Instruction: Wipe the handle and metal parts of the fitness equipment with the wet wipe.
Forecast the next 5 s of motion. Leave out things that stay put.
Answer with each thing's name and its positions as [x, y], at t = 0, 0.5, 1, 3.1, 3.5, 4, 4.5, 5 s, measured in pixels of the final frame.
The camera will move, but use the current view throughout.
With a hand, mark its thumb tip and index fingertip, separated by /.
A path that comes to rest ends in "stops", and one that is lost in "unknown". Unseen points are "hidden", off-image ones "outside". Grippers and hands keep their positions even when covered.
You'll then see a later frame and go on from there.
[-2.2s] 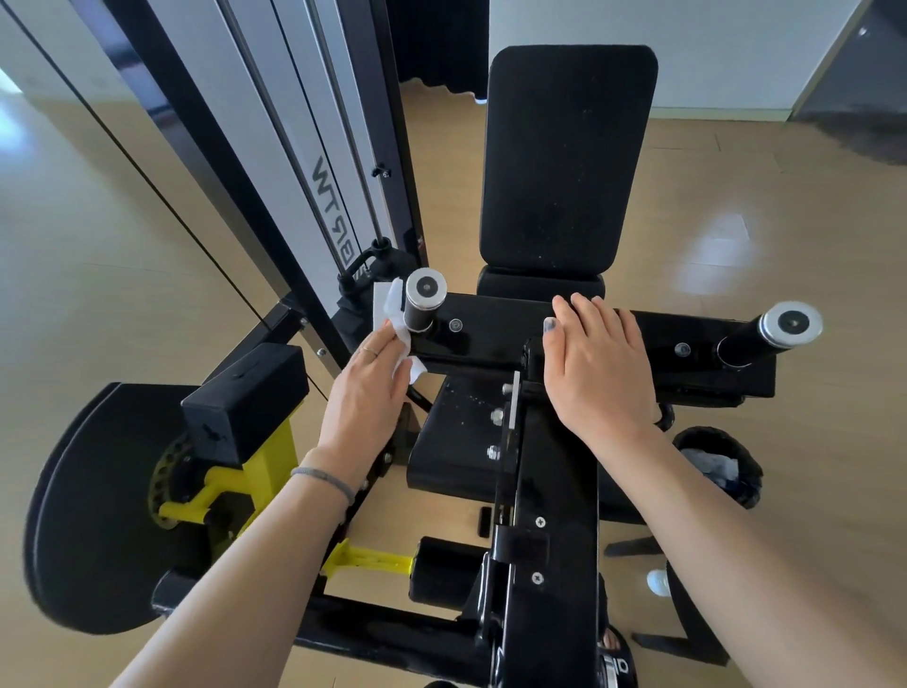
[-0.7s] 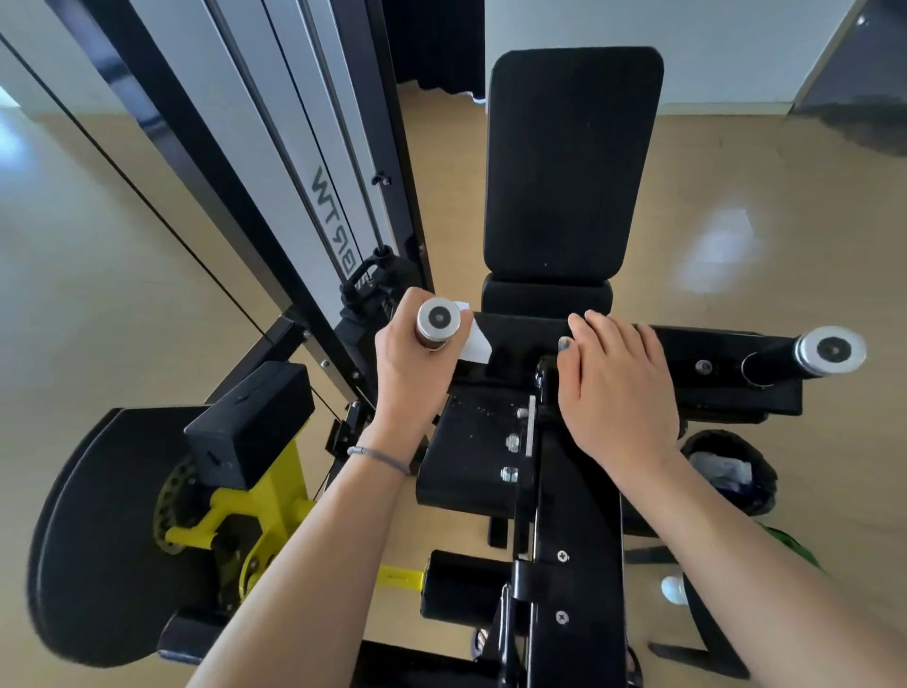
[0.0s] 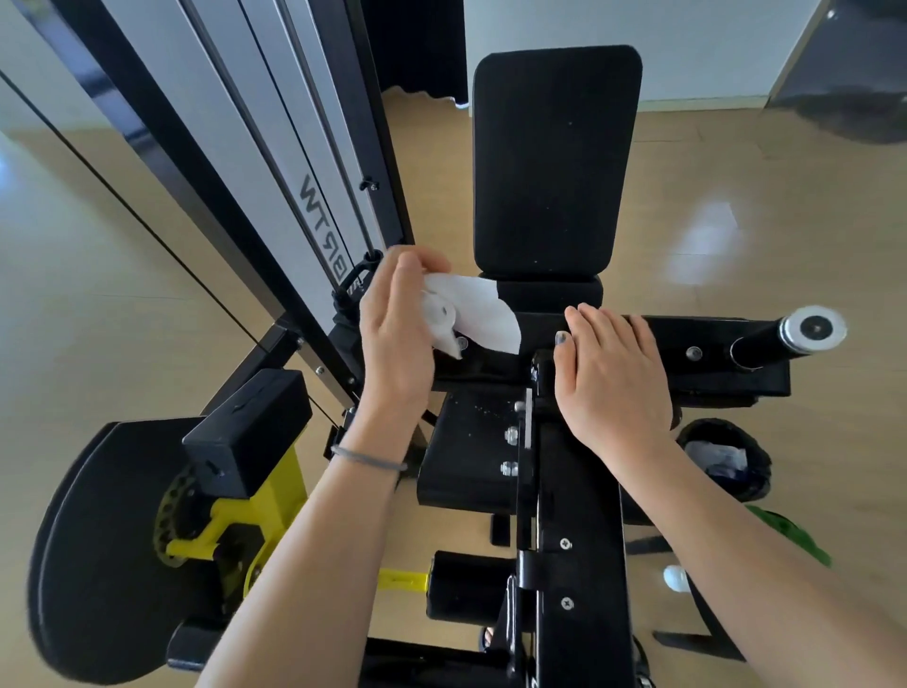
white wet wipe: [465, 314] [477, 348] [472, 319] [498, 403] [467, 392] [403, 368] [498, 392] [421, 413]
left hand: [411, 266]/[443, 277] [468, 312]/[443, 315] [459, 313]/[434, 314] [496, 391]/[499, 385] [442, 380]/[441, 367] [384, 364]/[386, 353] [477, 391]/[482, 376] [406, 408]/[412, 394]

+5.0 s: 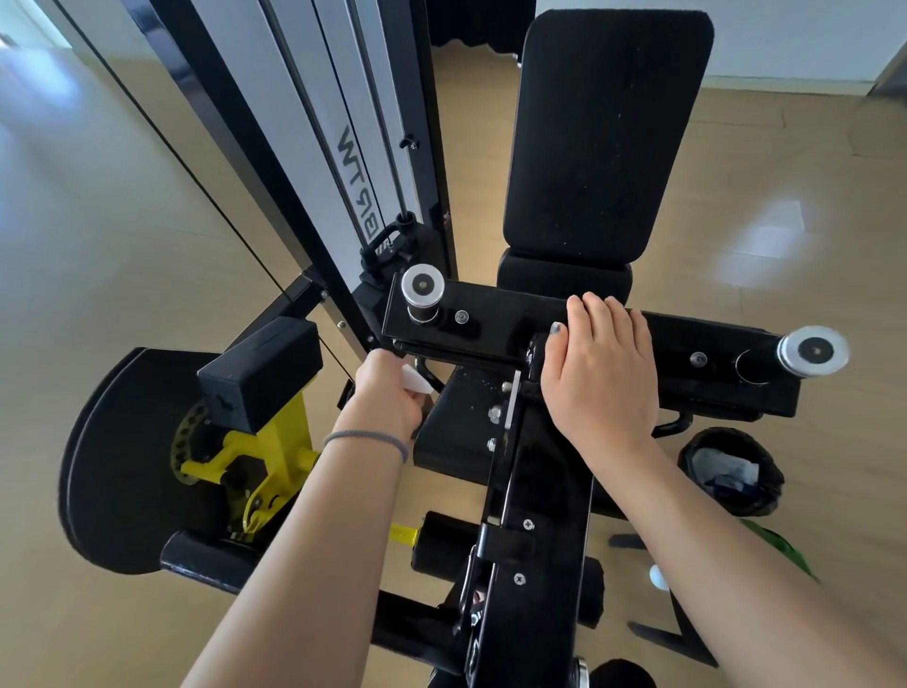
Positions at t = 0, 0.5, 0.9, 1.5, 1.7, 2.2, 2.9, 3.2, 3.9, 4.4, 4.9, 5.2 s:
white wet wipe: [415, 379] [487, 383] [498, 397] [491, 401] [469, 423] [484, 477] [483, 506] [477, 585] [497, 641] [512, 665] [528, 661] [532, 687]
left hand: [401, 372]/[410, 359] [484, 377]/[491, 364] [498, 381]/[502, 381] [481, 461]/[520, 426] [470, 470]/[494, 426] [489, 526]/[516, 490] [493, 563]/[512, 488] [485, 686]/[498, 580] outside/[521, 635] outside/[540, 673] outside/[523, 681] outside
right hand: [568, 324]/[585, 300] [568, 325]/[586, 301] [567, 325]/[583, 300] [566, 332]/[583, 302] [565, 332]/[583, 303] [564, 331]/[585, 302] [563, 331]/[581, 301] [545, 425]/[542, 381] [532, 554]/[541, 492] [545, 602]/[537, 537] [601, 624]/[578, 575] [588, 619]/[554, 589]

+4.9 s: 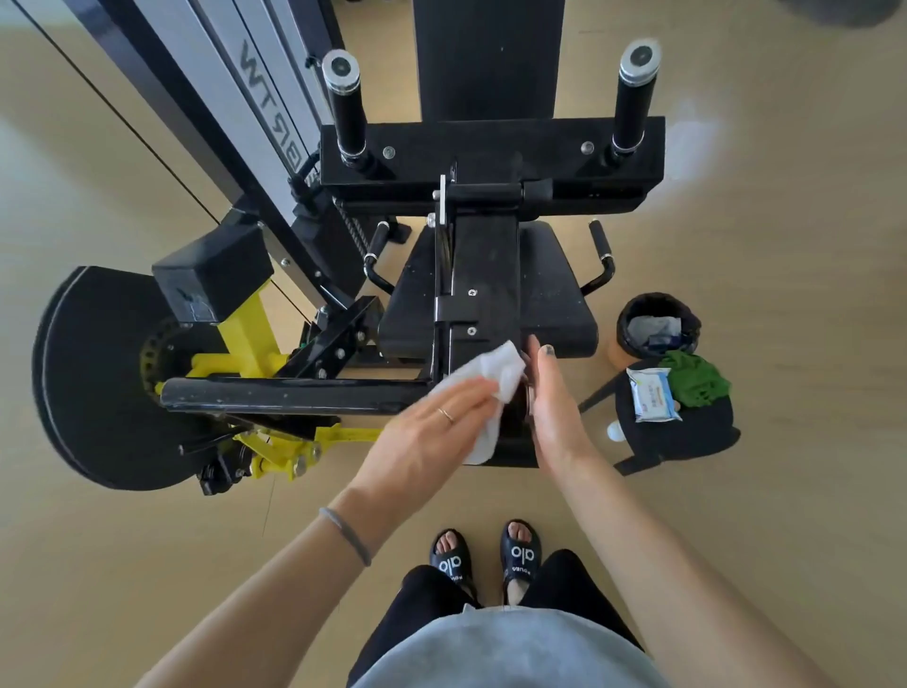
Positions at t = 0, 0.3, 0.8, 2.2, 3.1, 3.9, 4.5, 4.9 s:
white wet wipe: [489, 386] [495, 400] [449, 382] [388, 399] [273, 394] [280, 395] hidden hidden
left hand: [467, 426]/[488, 398] [482, 435]/[490, 423] [434, 438]/[440, 397] [350, 406]/[364, 397] [274, 416]/[260, 383] [285, 437]/[264, 369] [364, 410]/[350, 373] [420, 409]/[401, 388]
right hand: [539, 345]/[521, 337] [529, 347]/[505, 352] [474, 346]/[499, 311] [446, 336]/[479, 291] [343, 354]/[376, 408] [352, 351]/[371, 409] [360, 349]/[371, 405] [409, 327]/[425, 303]

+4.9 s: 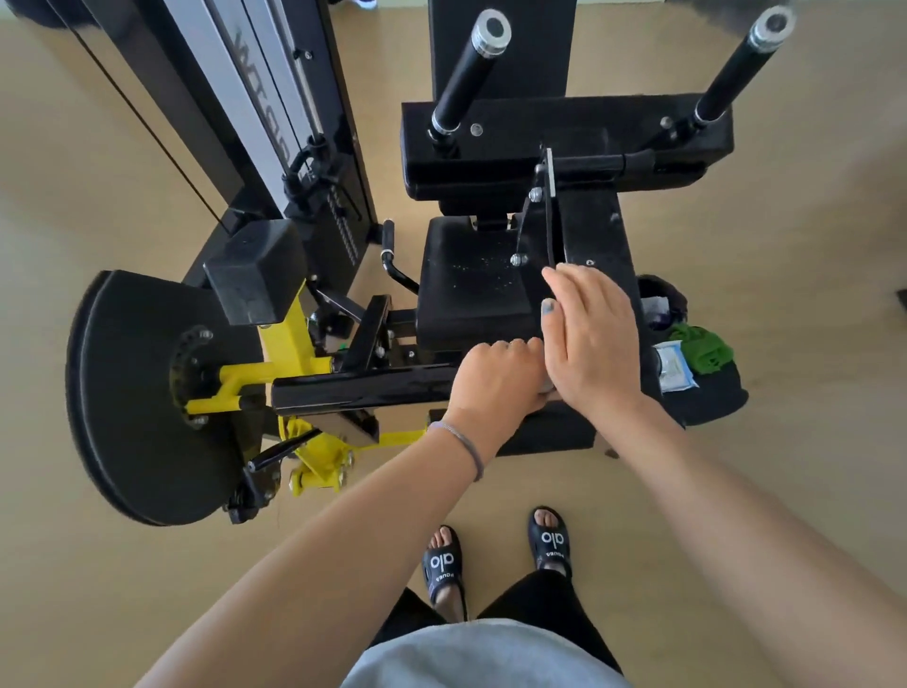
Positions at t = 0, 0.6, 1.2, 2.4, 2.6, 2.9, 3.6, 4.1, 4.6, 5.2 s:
white wet wipe: hidden hidden [359, 392] [279, 401] [273, 360] [252, 336] [186, 206] [246, 226] [239, 225] [261, 213]
left hand: [545, 384]/[523, 366] [539, 379]/[521, 360] [357, 429]/[347, 386] [292, 385]/[289, 392] [260, 324]/[271, 353] [215, 307]/[245, 327] [219, 237]/[195, 198] [279, 239]/[274, 228] [256, 255]/[264, 229] [274, 241]/[289, 234]
right hand: [559, 296]/[556, 275] [561, 301]/[558, 274] [556, 306]/[552, 278] [327, 294]/[335, 289] [330, 287]/[333, 290] [284, 259]/[289, 256] [283, 220]/[291, 210] [338, 187]/[334, 198] [276, 211]/[273, 245] [285, 224]/[283, 239]

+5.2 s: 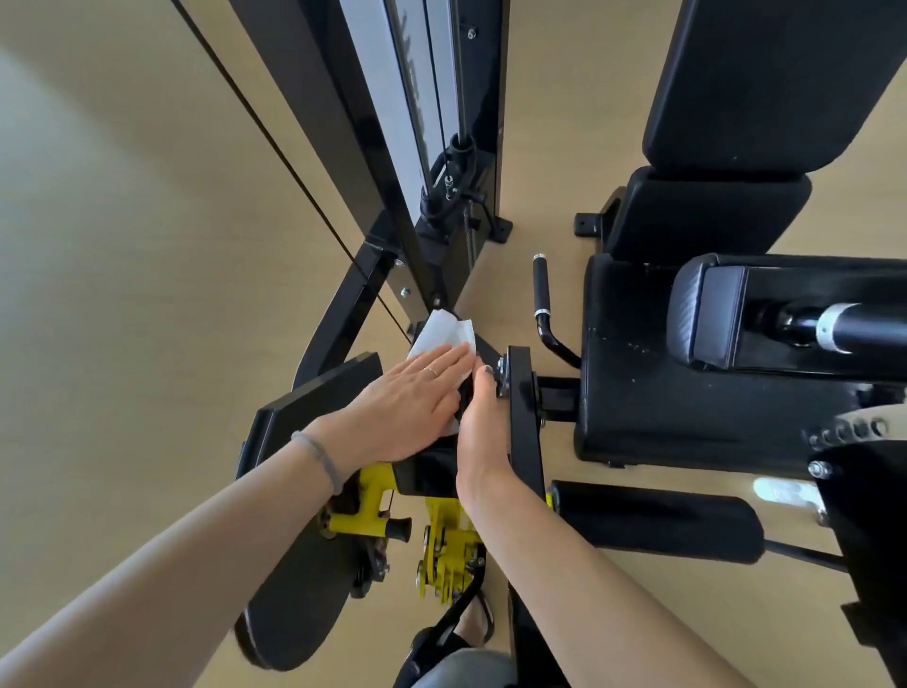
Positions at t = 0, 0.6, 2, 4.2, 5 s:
white wet wipe: [444, 342] [425, 355] [383, 462] [455, 396] [506, 602]
left hand: [463, 394]/[473, 365] [428, 387]/[439, 354] [431, 484]/[395, 444] [452, 452]/[465, 395] [528, 576]/[545, 558]
right hand: [477, 367]/[461, 364] [490, 376]/[447, 371] [472, 362]/[461, 382] [580, 364]/[552, 365] [518, 530]/[519, 535]

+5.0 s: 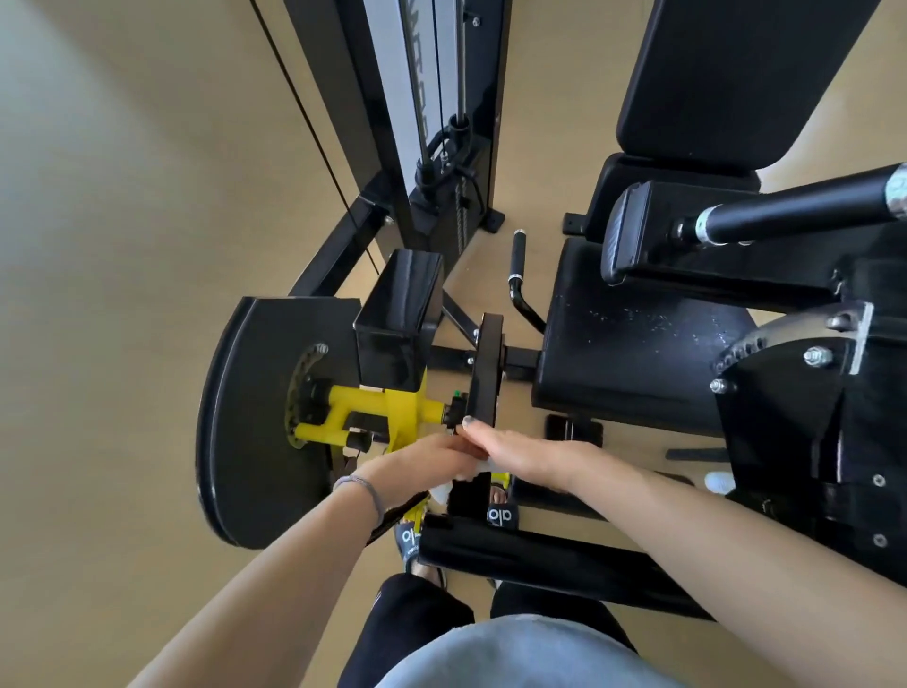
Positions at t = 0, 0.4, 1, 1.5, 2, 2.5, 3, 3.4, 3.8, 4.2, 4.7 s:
white wet wipe: [445, 488] [463, 442] [476, 393] [478, 336] [476, 334] [474, 382] [482, 436] [555, 370] [683, 413] outside outside
left hand: [466, 465]/[484, 458] [439, 424]/[451, 420] [445, 398]/[447, 397] [466, 385]/[470, 392] [463, 385]/[466, 384] [460, 414]/[457, 389] [484, 427]/[480, 412] [554, 352]/[531, 347] [698, 361]/[687, 381] outside outside
right hand: [460, 418]/[464, 439] [458, 458]/[463, 440] [477, 406]/[470, 394] [479, 341]/[482, 338] [477, 332]/[477, 337] [476, 387]/[470, 396] [502, 387]/[480, 414] [587, 310]/[558, 347] [774, 348]/[712, 399] outside outside

